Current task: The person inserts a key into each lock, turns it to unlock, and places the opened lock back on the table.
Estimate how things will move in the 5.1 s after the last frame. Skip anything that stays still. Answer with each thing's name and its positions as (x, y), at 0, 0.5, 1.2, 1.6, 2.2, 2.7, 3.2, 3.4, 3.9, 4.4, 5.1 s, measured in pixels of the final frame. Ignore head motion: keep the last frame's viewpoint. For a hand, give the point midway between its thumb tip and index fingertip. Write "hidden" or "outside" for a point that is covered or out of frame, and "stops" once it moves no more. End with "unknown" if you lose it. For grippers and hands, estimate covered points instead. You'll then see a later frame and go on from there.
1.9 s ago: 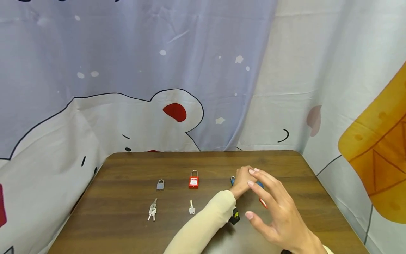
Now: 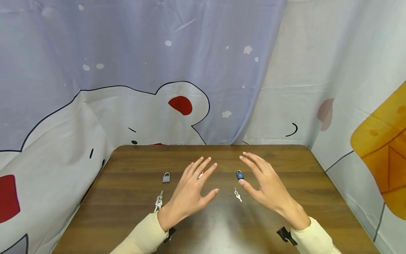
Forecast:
pair of small silver keys: (238, 195) (238, 195) (238, 195) (236, 191) (236, 190) (234, 191) (233, 190) (232, 190) (233, 189) (233, 182) (233, 174)
left hand: (215, 176) (210, 184) (209, 192) (209, 196) (209, 198) (208, 199) (207, 199) (208, 199) (207, 195) (205, 189) (204, 181)
right hand: (238, 168) (233, 173) (232, 186) (233, 191) (234, 192) (235, 192) (233, 191) (232, 191) (232, 189) (232, 183) (232, 175)

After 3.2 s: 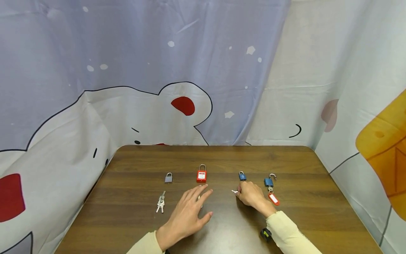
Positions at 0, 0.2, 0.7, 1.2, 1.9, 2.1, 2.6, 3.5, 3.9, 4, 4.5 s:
pair of small silver keys: (235, 191) (234, 191) (235, 190) (235, 182) (235, 174) (233, 175) (230, 179) (225, 184) stops
left hand: (210, 200) (210, 200) (209, 196) (207, 190) (206, 181) (208, 179) (217, 177) (218, 182) stops
right hand: (235, 192) (235, 192) (235, 190) (235, 184) (235, 176) (233, 177) (230, 180) (225, 185) stops

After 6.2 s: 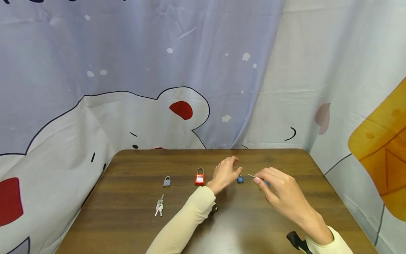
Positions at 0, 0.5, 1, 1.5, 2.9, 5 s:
small blue padlock: (240, 179) (241, 179) (242, 177) (243, 178) (243, 175) (216, 163)
pair of small silver keys: (252, 176) (253, 179) (252, 180) (253, 181) (255, 178) (232, 175)
left hand: (237, 163) (238, 170) (241, 175) (239, 178) (242, 176) (212, 163)
right hand: (251, 179) (252, 183) (252, 183) (252, 184) (252, 181) (228, 174)

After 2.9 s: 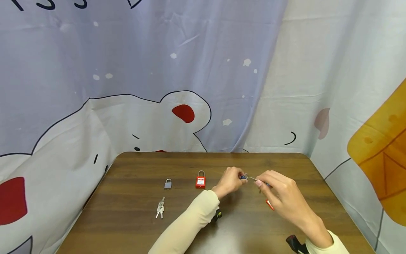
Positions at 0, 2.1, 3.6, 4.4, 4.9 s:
small blue padlock: (244, 177) (219, 162) (215, 166) (221, 169) (222, 172)
pair of small silver keys: (255, 180) (232, 176) (220, 183) (222, 188) (223, 189)
left hand: (243, 179) (213, 165) (211, 169) (215, 173) (217, 174)
right hand: (253, 183) (229, 175) (217, 181) stops

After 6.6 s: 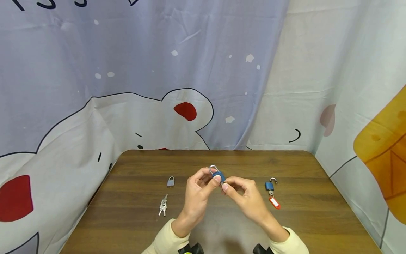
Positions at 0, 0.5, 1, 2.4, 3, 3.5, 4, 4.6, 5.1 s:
small blue padlock: (218, 175) (217, 175) (223, 179) (228, 188) (227, 187) (225, 187) (223, 186) (225, 183) (231, 175)
left hand: (217, 174) (216, 176) (222, 181) (227, 188) (223, 186) (222, 186) (221, 185) (225, 182) (232, 176)
right hand: (220, 185) (227, 178) (228, 175) (230, 181) (232, 183) (233, 186) (239, 178) (250, 177) (241, 188)

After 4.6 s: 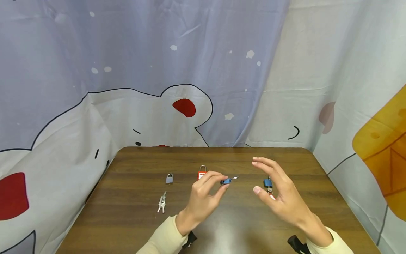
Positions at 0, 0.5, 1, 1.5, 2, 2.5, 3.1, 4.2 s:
small blue padlock: (226, 181) (232, 173) (240, 176) (243, 184) (244, 183) (243, 180) stops
pair of small silver keys: hidden (231, 187) (239, 189) (245, 195) (242, 194) (242, 189) (241, 187) (243, 185)
left hand: (225, 179) (232, 173) (238, 176) (242, 185) (242, 183) (240, 179) (238, 176) (233, 168)
right hand: (251, 174) (242, 186) (242, 189) (241, 194) (243, 196) (243, 197) (242, 198) (237, 187)

